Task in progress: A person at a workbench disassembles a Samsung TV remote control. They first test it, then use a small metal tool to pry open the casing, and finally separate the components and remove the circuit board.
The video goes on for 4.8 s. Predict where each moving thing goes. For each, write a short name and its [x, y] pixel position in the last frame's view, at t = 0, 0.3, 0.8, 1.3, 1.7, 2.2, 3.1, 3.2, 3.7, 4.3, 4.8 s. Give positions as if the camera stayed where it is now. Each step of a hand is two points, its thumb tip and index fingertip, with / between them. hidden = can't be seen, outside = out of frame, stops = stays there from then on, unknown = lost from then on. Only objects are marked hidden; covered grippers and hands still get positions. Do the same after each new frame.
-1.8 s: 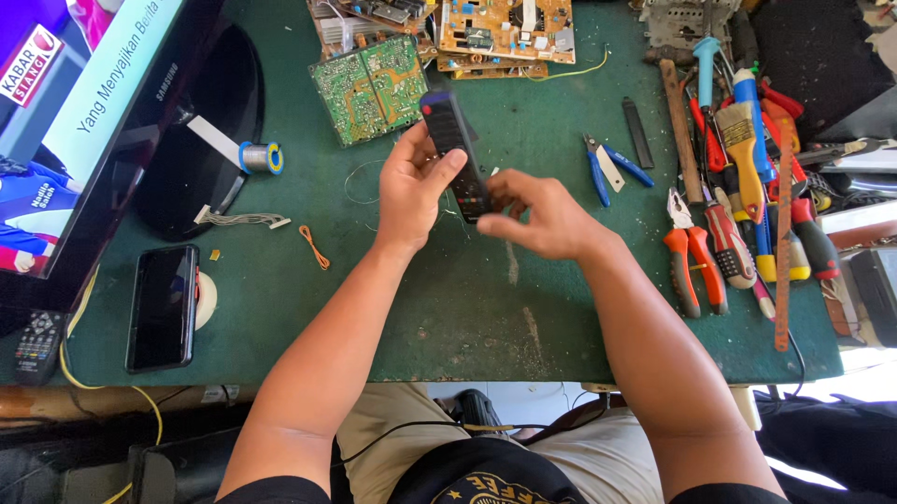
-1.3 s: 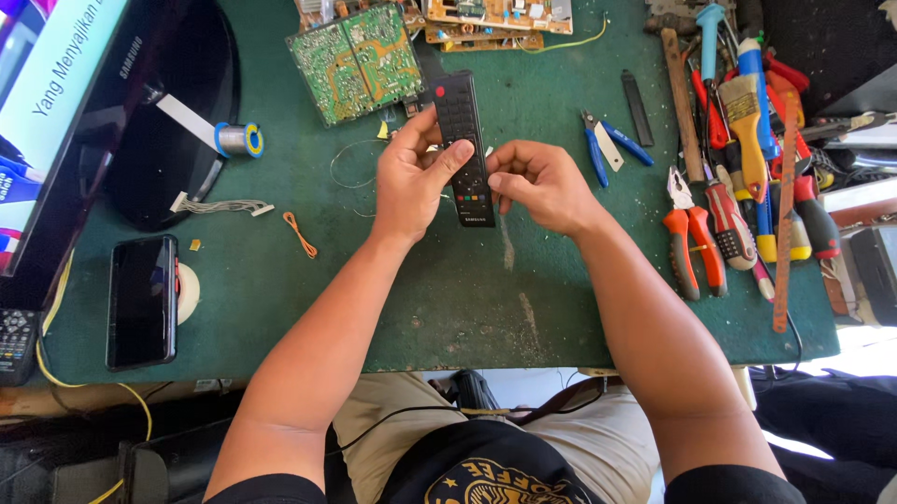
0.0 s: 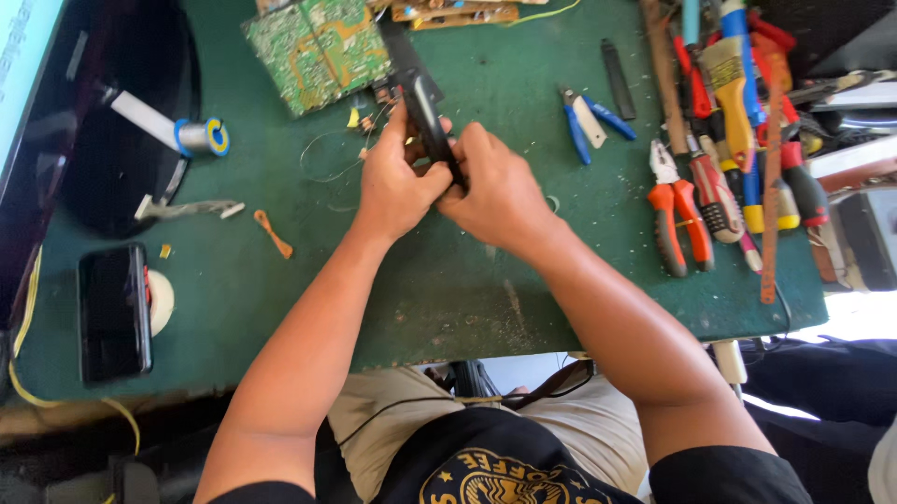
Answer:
black Samsung TV remote: [432, 129] [433, 123] [472, 175] [472, 172] [473, 186] [476, 168] [469, 185] [470, 187] [470, 194] [473, 187] [459, 199]
white tape roll with red core: hidden hidden outside outside outside outside [161, 68] stops
green screwdriver set case: hidden hidden outside outside outside outside outside outside outside outside [509, 252]
left hand: [446, 169]/[434, 108] [444, 169]/[421, 98] [485, 202]/[467, 143] [490, 214]/[466, 130] [491, 224]/[465, 149] [495, 221]/[474, 142] [481, 226]/[463, 155] [481, 222]/[464, 157] [483, 230]/[467, 168] [484, 227]/[466, 164] [380, 189]/[465, 186]
right hand: [457, 193]/[470, 171] [456, 190]/[462, 158] [545, 116]/[559, 98] outside outside outside outside outside outside outside [552, 371]/[574, 193]

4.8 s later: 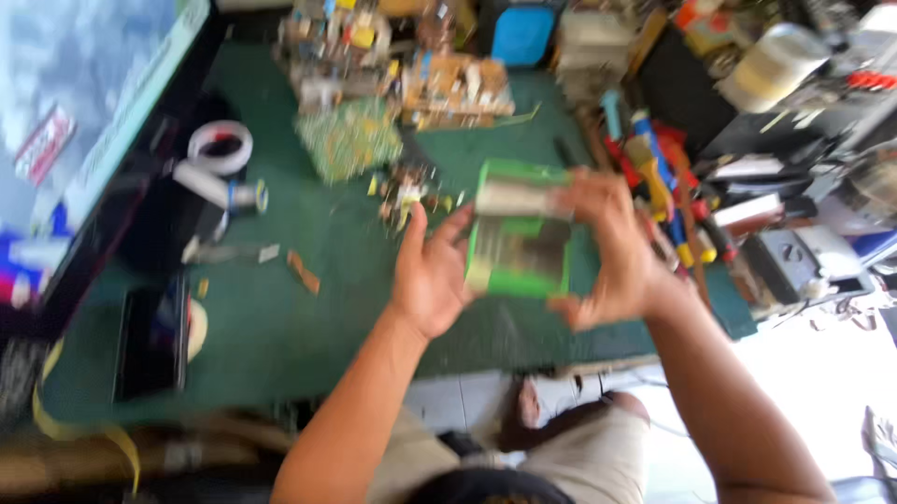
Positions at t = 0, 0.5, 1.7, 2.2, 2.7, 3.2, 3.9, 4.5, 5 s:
green screwdriver set case: [521, 231] [496, 482] [500, 443] [513, 440] [513, 431] [502, 428] [521, 378] [494, 124] [487, 131]
left hand: [416, 214]/[477, 213] [441, 420]/[481, 409] [436, 379]/[481, 378] [455, 377]/[498, 377] [465, 384]/[507, 370] [446, 392]/[480, 381] [485, 349]/[523, 325] [473, 90]/[460, 117] [495, 134]/[471, 117]
right hand: [554, 329]/[557, 203] outside/[464, 440] [556, 474]/[551, 465] [537, 430]/[537, 430] [494, 431]/[514, 434] [645, 416]/[664, 442] [685, 473]/[674, 477] unknown

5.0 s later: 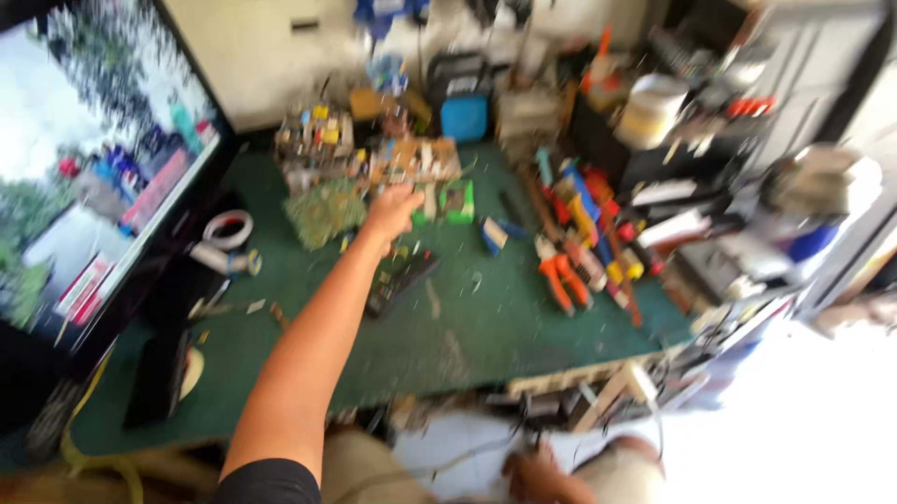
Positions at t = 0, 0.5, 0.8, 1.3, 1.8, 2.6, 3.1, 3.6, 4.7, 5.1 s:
black Samsung TV remote: [402, 281] [410, 283] [404, 247] [363, 251] [371, 295] [358, 265] [400, 283] [398, 295] [411, 303] [411, 300]
thin metal screwdriver bit: hidden hidden hidden hidden [503, 503] [431, 257] [458, 318] [472, 310] [480, 345] [477, 347]
left hand: [425, 200]/[412, 191] [406, 311]/[395, 281] [411, 266]/[398, 233] [376, 273]/[354, 253] [356, 274]/[350, 273] [360, 272]/[354, 257] [415, 267]/[409, 269] [404, 280]/[403, 263] [414, 287]/[406, 267] [417, 290]/[403, 265]
right hand: [506, 501]/[501, 493] outside outside [441, 449]/[460, 474] outside [439, 267]/[435, 266] [468, 330]/[464, 324] [476, 320]/[473, 316] [464, 345]/[468, 341] [458, 344]/[467, 347]

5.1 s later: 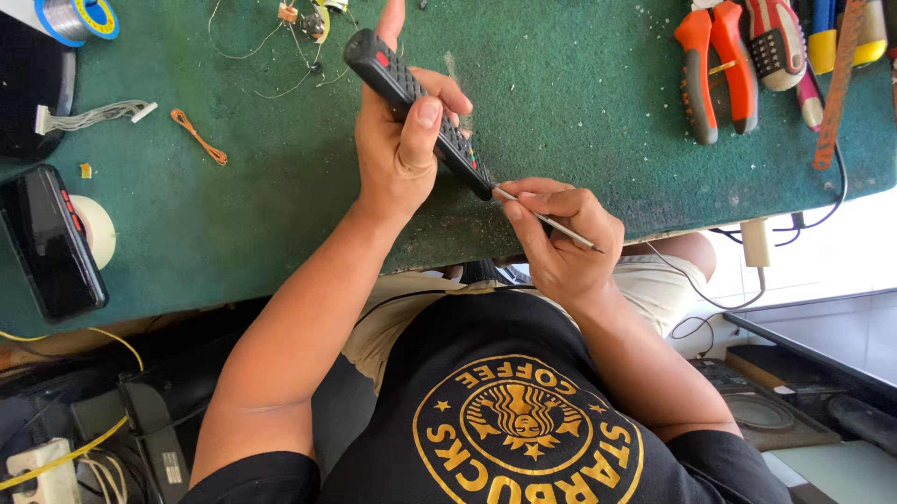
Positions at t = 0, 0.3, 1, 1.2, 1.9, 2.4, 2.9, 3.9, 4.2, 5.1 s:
thin metal screwdriver bit: [548, 220] [550, 220] [529, 242] [539, 222] [531, 213] [513, 228] [516, 239] [522, 248] [539, 206] [535, 215]
left hand: [436, 105]/[395, 19] [439, 116]/[426, 45] [424, 102]/[419, 84] [423, 103]/[418, 85] [437, 116]/[425, 63] [420, 102]/[418, 87] [428, 98]/[421, 89] [422, 99]/[419, 85] [415, 95]/[412, 81] [407, 85]/[406, 75]
right hand: [513, 210]/[530, 218] [512, 211]/[532, 218] [500, 211]/[514, 221] [504, 204]/[515, 214] [483, 205]/[505, 213] [479, 201]/[497, 222] [485, 216]/[507, 231] [482, 216]/[501, 231] [484, 206]/[513, 208] [489, 207]/[501, 220]

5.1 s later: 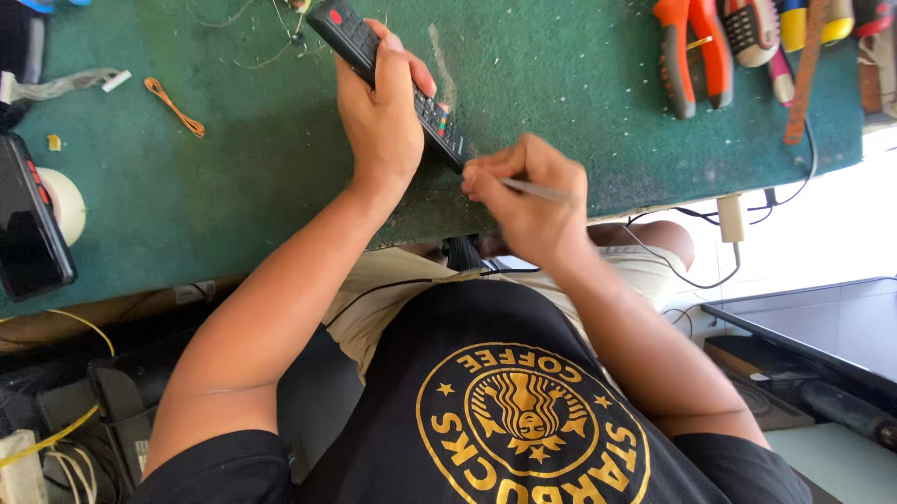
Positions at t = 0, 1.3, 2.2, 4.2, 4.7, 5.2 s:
black Samsung TV remote: [391, 84] [392, 108] [354, 183] [377, 160] [380, 157] [388, 156]
thin metal screwdriver bit: [521, 186] [528, 175] [528, 215] hidden hidden [535, 191]
left hand: [394, 52]/[392, 44] [391, 70]/[367, 62] [371, 179]/[355, 161] [381, 183]/[384, 132] [393, 180]/[380, 123] [399, 178]/[392, 129]
right hand: [476, 180]/[488, 192] [505, 170]/[505, 159] [500, 195]/[509, 198] unknown

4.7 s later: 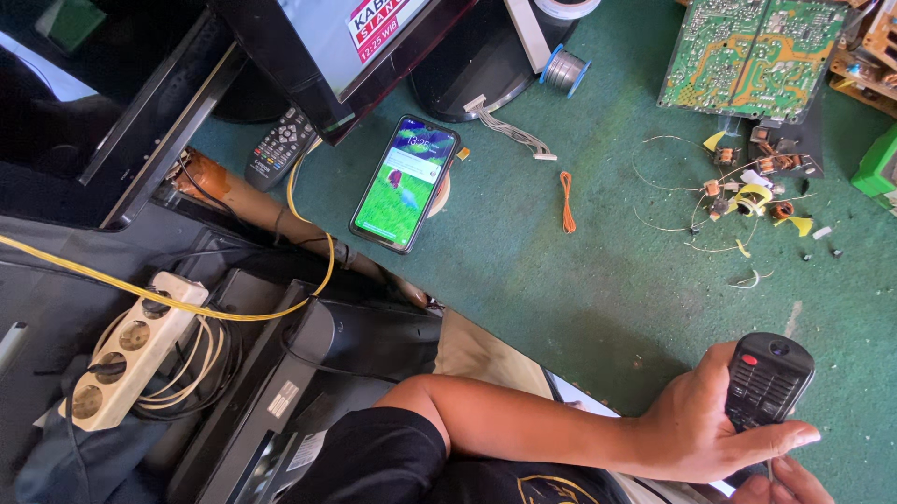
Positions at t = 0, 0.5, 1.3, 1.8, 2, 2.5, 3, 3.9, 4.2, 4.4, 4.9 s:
black Samsung TV remote: [761, 396] [758, 396] [762, 405] [763, 406] [766, 406] [766, 408] [765, 409] [752, 400] [745, 385] [726, 352] [741, 360]
thin metal screwdriver bit: hidden [774, 472] [776, 482] [775, 483] [776, 485] [774, 487] [775, 488] outside outside outside outside
left hand: [798, 445]/[760, 361] [794, 442]/[756, 367] [795, 445]/[754, 379] [796, 447]/[760, 376] [799, 446]/[759, 379] [796, 447]/[759, 381] [797, 449]/[763, 380] [798, 436]/[756, 377] [797, 421]/[761, 387] [778, 399]/[742, 338] [782, 400]/[746, 334]

